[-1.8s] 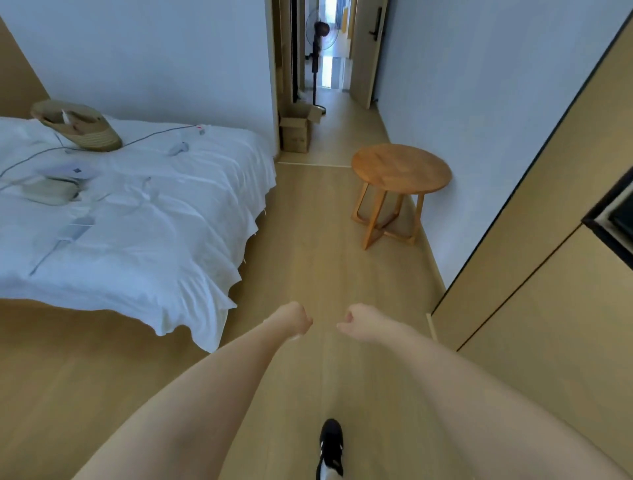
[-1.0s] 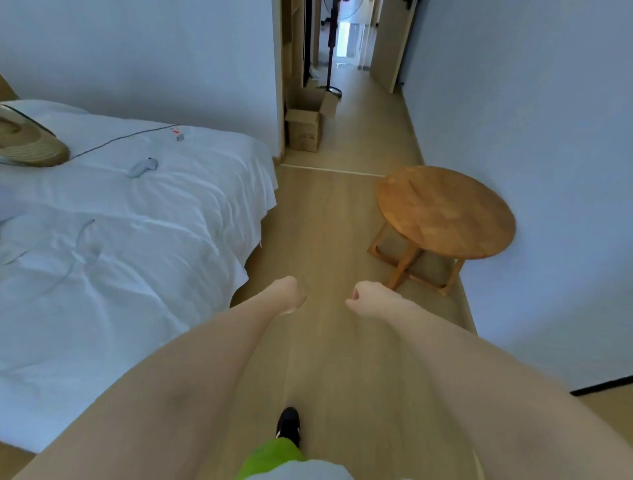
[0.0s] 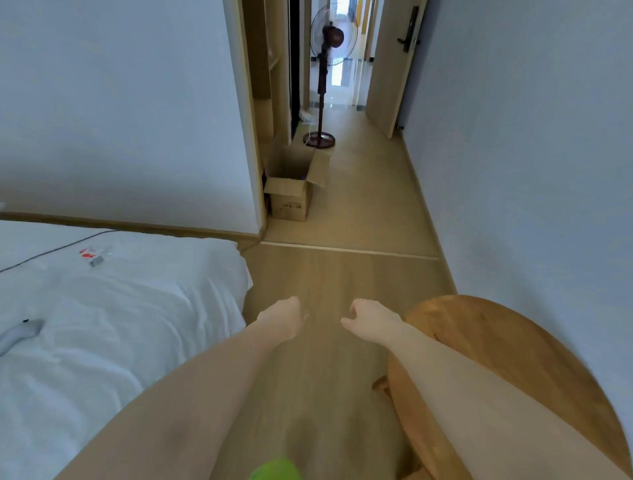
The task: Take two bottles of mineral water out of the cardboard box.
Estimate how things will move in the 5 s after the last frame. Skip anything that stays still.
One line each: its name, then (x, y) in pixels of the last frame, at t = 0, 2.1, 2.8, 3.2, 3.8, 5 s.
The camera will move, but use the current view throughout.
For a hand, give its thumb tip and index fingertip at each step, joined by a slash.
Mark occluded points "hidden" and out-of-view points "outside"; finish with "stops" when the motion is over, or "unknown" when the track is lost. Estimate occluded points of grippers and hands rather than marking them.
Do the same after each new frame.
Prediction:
water bottle with blue label: hidden hidden hidden (306, 181) (306, 181) (294, 171)
left hand: (303, 311)/(294, 313) (306, 101)/(303, 107) (292, 109)/(297, 108) (294, 124)/(298, 128) (297, 167)/(300, 169) (291, 169)/(294, 170)
right hand: (342, 316)/(353, 312) (318, 103)/(320, 107) (300, 110)/(305, 103) (303, 123)/(304, 117) (304, 162)/(300, 166) (295, 169)/(294, 174)

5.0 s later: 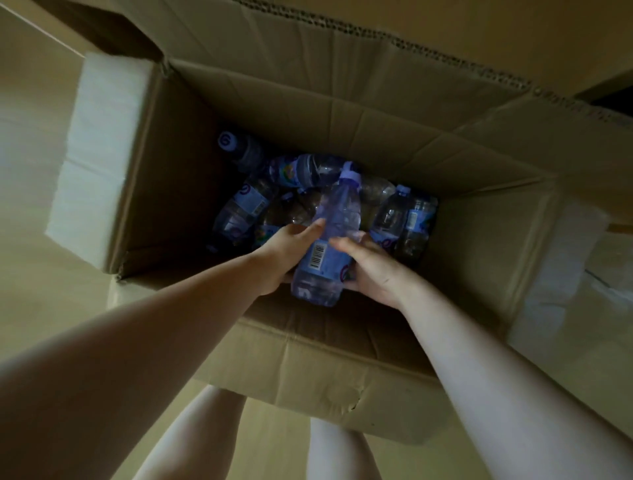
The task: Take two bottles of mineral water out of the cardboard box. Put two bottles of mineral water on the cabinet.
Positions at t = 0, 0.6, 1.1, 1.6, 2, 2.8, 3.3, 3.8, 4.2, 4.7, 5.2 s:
water bottle with blue label: (328, 238) (260, 225) (241, 218) (241, 221) (245, 226) outside hidden hidden hidden hidden hidden
water bottle with blue label: (242, 211) (242, 211) (269, 227) (293, 242) (295, 234) outside hidden hidden hidden hidden hidden
left hand: (325, 218)/(329, 238) (284, 221)/(244, 209) (254, 207)/(232, 210) (254, 208)/(238, 208) (257, 211)/(248, 209) outside unknown
right hand: (325, 241)/(327, 234) (274, 253)/(277, 230) (260, 203)/(242, 174) (264, 237)/(261, 197) (283, 261)/(306, 229) outside/(26, 333) unknown

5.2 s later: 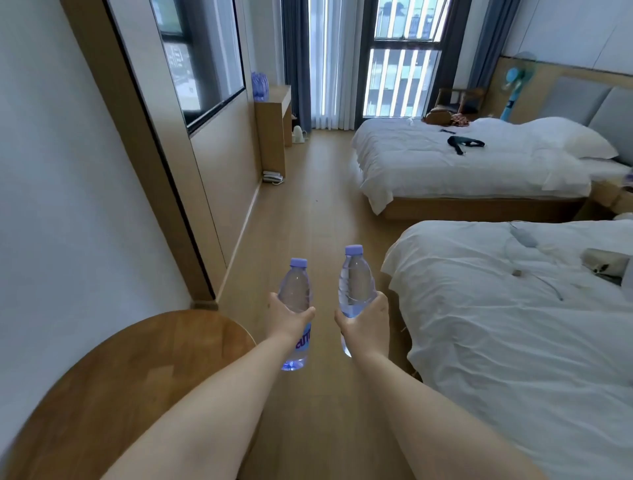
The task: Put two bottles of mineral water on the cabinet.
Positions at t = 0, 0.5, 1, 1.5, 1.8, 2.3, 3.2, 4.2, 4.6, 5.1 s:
water bottle with blue label: (295, 315) (316, 220) (317, 176) (309, 144) (317, 132) (320, 114) (307, 94) (285, 84) (276, 86) (272, 81)
water bottle with blue label: (356, 301) (359, 209) (346, 169) (330, 138) (339, 128) (338, 114) (321, 92) (294, 82) (283, 86) (273, 84)
left hand: (314, 306)/(287, 300) (329, 213)/(310, 213) (326, 169)/(311, 170) (317, 139)/(306, 140) (323, 128)/(313, 129) (325, 110)/(316, 111) (311, 90)/(304, 92) (288, 81)/(282, 83) (279, 84)/(272, 84) (274, 82)/(272, 79)
right hand: (332, 306)/(364, 292) (345, 210)/(366, 202) (337, 167)/(354, 165) (324, 138)/(336, 136) (332, 126)/(343, 127) (333, 112)/(341, 113) (317, 91)/(323, 93) (292, 82)/(295, 81) (283, 86)/(283, 85) (275, 84)/(270, 84)

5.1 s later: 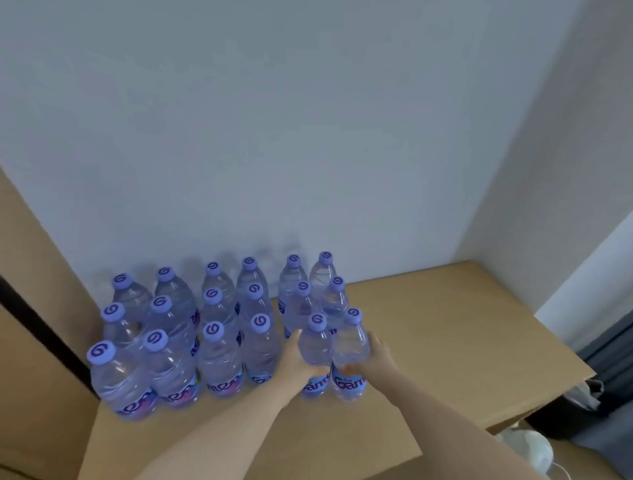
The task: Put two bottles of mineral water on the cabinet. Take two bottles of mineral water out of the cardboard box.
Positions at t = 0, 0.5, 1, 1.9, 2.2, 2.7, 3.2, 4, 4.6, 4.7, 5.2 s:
water bottle with blue label: (350, 354) (349, 353) (345, 346) (343, 344) (344, 343) (344, 344) (344, 344) hidden hidden hidden hidden
left hand: (328, 364)/(328, 349) (319, 368)/(318, 356) (321, 356)/(315, 340) (322, 357)/(307, 338) (313, 360)/(296, 350) (303, 369)/(294, 361) outside unknown
right hand: (342, 368)/(353, 338) (343, 369)/(346, 343) (342, 363)/(343, 346) (343, 359)/(340, 334) (340, 359)/(340, 334) (338, 369)/(349, 342) (250, 452)/(255, 449) unknown

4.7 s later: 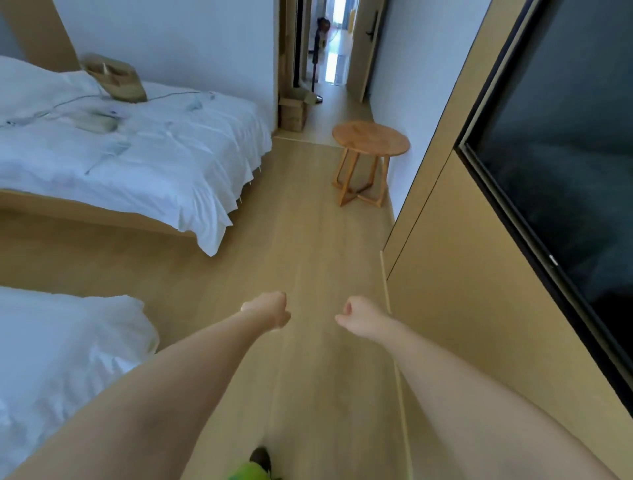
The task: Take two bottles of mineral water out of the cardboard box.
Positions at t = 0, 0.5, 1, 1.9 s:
left hand: (286, 308)/(281, 302) (274, 191)/(273, 195) (287, 153)/(285, 158) (291, 102)/(290, 103)
right hand: (336, 316)/(346, 316) (309, 198)/(319, 201) (313, 155)/(320, 160) (312, 104)/(316, 108)

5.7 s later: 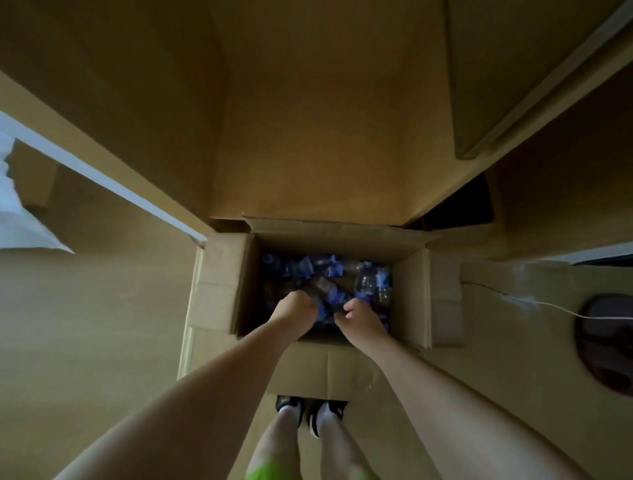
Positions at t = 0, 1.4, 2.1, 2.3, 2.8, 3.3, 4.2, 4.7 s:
water bottle with colorful label: (316, 265) (313, 280) (307, 303) (292, 299) (290, 296) (291, 296) (292, 301) (156, 382)
water bottle with blue label: (316, 305) (316, 305) (316, 305) (316, 305) (312, 302) (311, 303) (322, 296) (205, 319)
left hand: (308, 303)/(309, 310) (302, 294)/(288, 277) (317, 295)/(305, 296) (302, 289)/(285, 292) (299, 293)/(281, 289) (299, 292)/(283, 289) (306, 296)/(297, 298) (171, 364)/(152, 372)
right hand: (335, 312)/(342, 311) (315, 276)/(318, 266) (316, 291)/(312, 293) (314, 319)/(314, 321) (312, 313)/(323, 308) (310, 308)/(315, 309) (314, 306)/(320, 303) (192, 347)/(229, 318)

